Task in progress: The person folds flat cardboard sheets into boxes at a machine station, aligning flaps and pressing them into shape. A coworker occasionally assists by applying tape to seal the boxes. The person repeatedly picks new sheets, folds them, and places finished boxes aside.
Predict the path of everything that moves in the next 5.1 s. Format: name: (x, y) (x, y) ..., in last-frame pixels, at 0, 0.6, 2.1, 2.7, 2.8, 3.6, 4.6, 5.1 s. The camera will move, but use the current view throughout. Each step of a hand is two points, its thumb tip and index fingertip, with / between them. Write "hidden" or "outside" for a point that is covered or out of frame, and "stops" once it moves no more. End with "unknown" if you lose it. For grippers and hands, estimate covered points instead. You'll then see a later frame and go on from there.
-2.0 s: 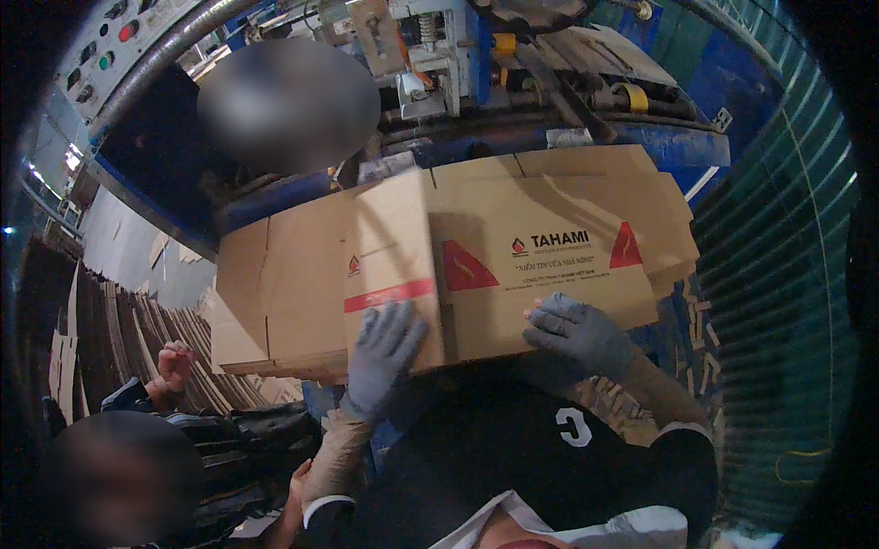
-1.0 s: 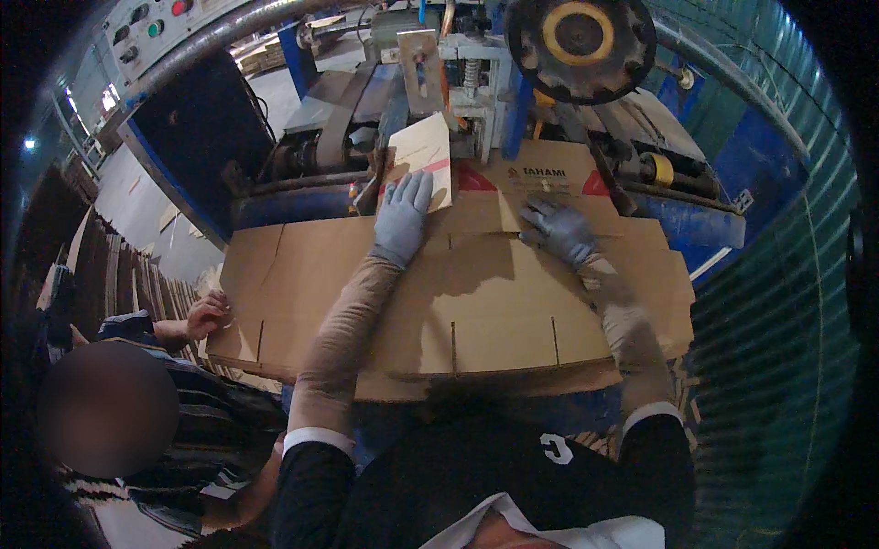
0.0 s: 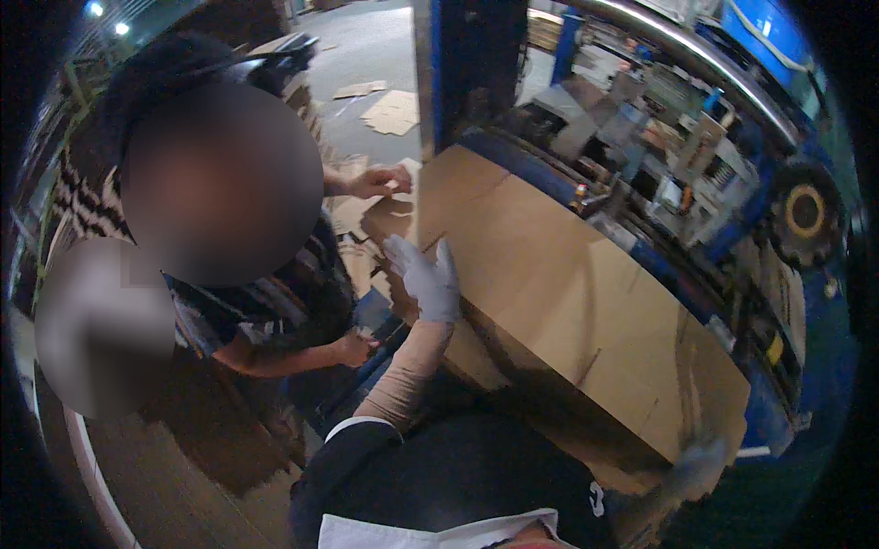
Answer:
TAHAMI printed cardboard box blank: (563, 302) (567, 295) (658, 321) (660, 307) (659, 302) (685, 254) hidden hidden
TAHAMI printed cardboard box blank: hidden hidden (496, 240) (496, 240) (496, 240) (496, 240) (550, 276) (615, 299)
left hand: (454, 242)/(402, 229) (406, 215)/(397, 210) (569, 297)/(601, 286) (589, 289)/(621, 271) (592, 286)/(623, 268) (626, 250)/(632, 215) (406, 214)/(395, 211) (396, 176)/(410, 173)
right hand: (706, 432)/(719, 425) (725, 457)/(731, 458) (653, 410)/(680, 378) (681, 399)/(705, 376) (684, 395)/(707, 372) (704, 347)/(721, 333) (723, 449)/(732, 451) (753, 448)/(760, 448)

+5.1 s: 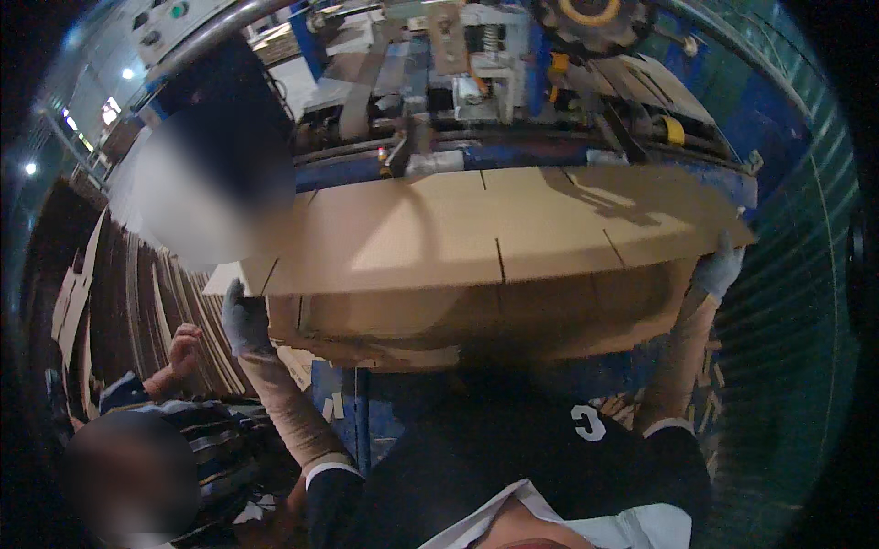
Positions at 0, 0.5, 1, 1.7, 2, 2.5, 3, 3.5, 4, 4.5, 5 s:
TAHAMI printed cardboard box blank: (481, 228) (545, 283) (539, 255) (534, 259) (534, 256) (539, 247) (532, 187) (526, 151) (525, 151) (525, 151) hidden
TAHAMI printed cardboard box blank: (481, 316) (481, 316) (481, 316) (481, 316) (481, 316) (481, 316) (481, 316) (481, 316) (485, 267) (480, 252) (507, 259)
left hand: (234, 282)/(244, 268) (446, 352)/(464, 320) (445, 323)/(462, 287) (408, 213)/(399, 235) (411, 213)/(395, 229) (450, 272)/(425, 227) (449, 226)/(461, 190) (426, 204)/(381, 173) (286, 317)/(272, 317) (232, 339)/(237, 325) (241, 300)/(237, 286)
right hand: (733, 234)/(740, 227) (563, 375)/(552, 349) (574, 286)/(578, 254) (482, 223)/(483, 231) (491, 231)/(495, 232) (649, 318)/(670, 278) (640, 244)/(646, 221) (644, 210)/(651, 191) (668, 268)/(674, 256) (590, 226)/(608, 194) (739, 274)/(760, 269)

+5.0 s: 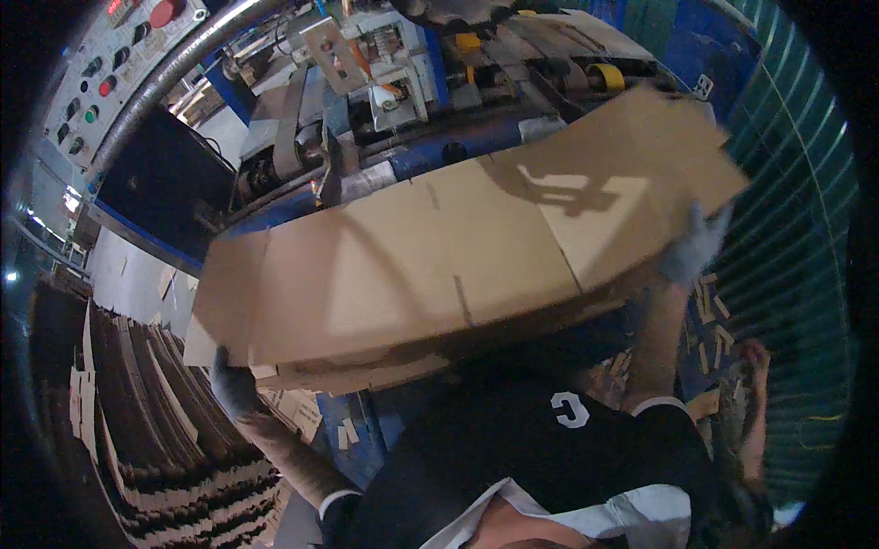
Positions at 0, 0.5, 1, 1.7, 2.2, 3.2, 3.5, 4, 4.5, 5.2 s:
TAHAMI printed cardboard box blank: (453, 250) (481, 246) (475, 242) (472, 234) (486, 251) (449, 138) (448, 119) hidden hidden hidden
left hand: (226, 349)/(221, 337) (403, 340)/(414, 307) (382, 298)/(364, 262) (383, 276)/(359, 243) (400, 344)/(370, 290) (370, 179)/(369, 151) (365, 174)/(355, 148) (299, 269)/(265, 256) (240, 345)/(228, 366) (239, 342)/(226, 359)
right hand: (693, 203)/(718, 191) (516, 329)/(506, 303) (620, 201)/(620, 197) (590, 178)/(598, 182) (601, 301)/(611, 244) (539, 150)/(539, 135) (534, 142)/(537, 131) (565, 230)/(575, 212) (614, 249)/(639, 237) (616, 250)/(641, 234)

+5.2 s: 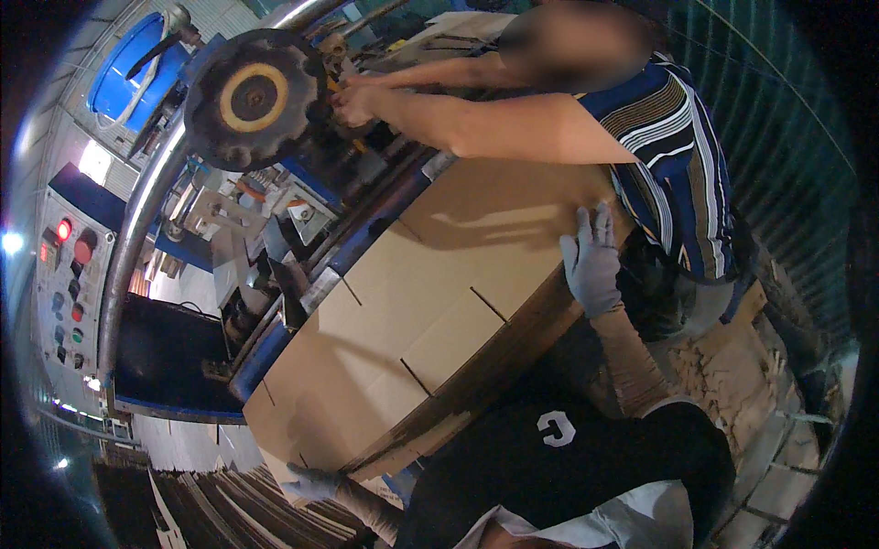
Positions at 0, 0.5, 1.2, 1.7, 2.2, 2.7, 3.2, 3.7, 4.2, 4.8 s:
left hand: (283, 464)/(281, 481) (285, 464)/(279, 484) (284, 464)/(277, 482) (283, 465)/(275, 483) (284, 464)/(276, 481) (279, 477)/(283, 479) stops

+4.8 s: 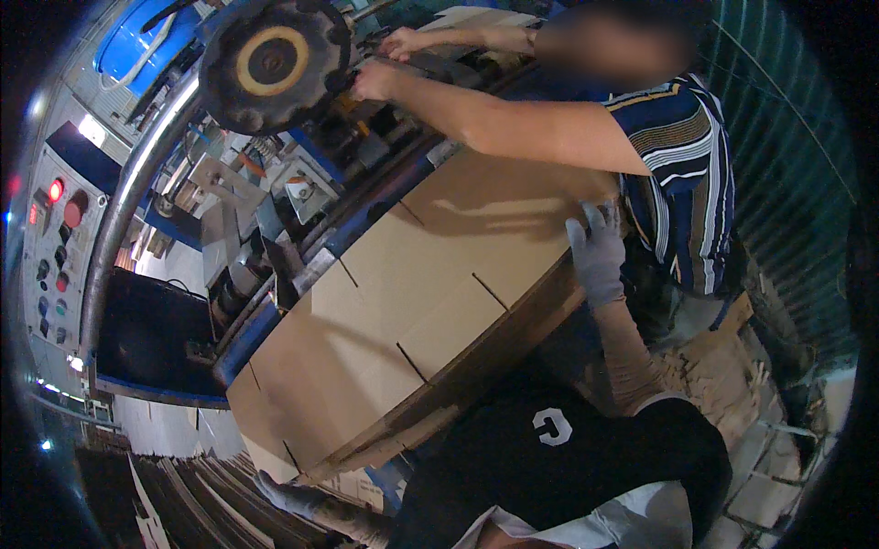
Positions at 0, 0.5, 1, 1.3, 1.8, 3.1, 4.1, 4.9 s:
TAHAMI printed cardboard box blank: (405, 291) (398, 296) (397, 333) (422, 334) (441, 312) (449, 305) (393, 233) (365, 192)
left hand: (261, 472)/(249, 471) (246, 478)/(247, 462) (272, 487)/(261, 478) (338, 449)/(317, 435) (391, 421)/(378, 394) (397, 417)/(396, 387) (335, 334)/(326, 299) (316, 263)/(287, 249)
right hand: (570, 224)/(585, 202) (601, 191)/(602, 178) (623, 196)/(648, 149) (544, 342)/(519, 324) (510, 341)/(496, 316) (598, 372)/(591, 352) (493, 226)/(480, 193) (441, 186)/(437, 176)

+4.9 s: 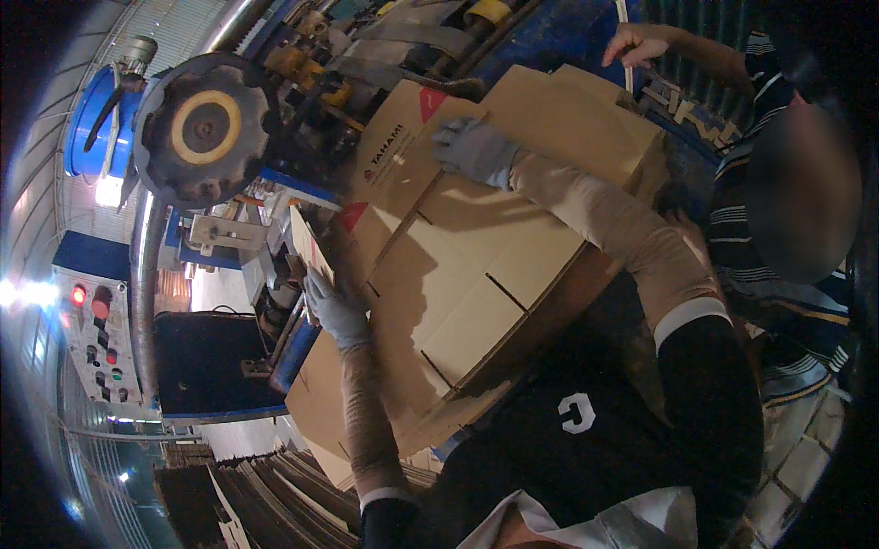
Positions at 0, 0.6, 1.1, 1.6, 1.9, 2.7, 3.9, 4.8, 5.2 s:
TAHAMI printed cardboard box blank: (371, 192) (350, 177) hidden hidden hidden hidden hidden hidden hidden
TAHAMI printed cardboard box blank: (446, 274) (446, 274) (437, 281) (399, 302) (402, 305) (422, 292) (433, 283) (416, 297) (417, 315)
left hand: (339, 272)/(309, 265) (347, 274)/(305, 262) (346, 442)/(344, 454) (328, 472)/(330, 470) (314, 471)/(315, 445) (356, 442)/(336, 439) (348, 447)/(331, 442) (324, 465)/(322, 455) (324, 487)/(319, 478)
right hand: (448, 168)/(443, 157) (427, 154)/(430, 141) (606, 198)/(638, 170) (587, 123)/(613, 93) (582, 156)/(601, 124) (573, 235)/(615, 205) unknown

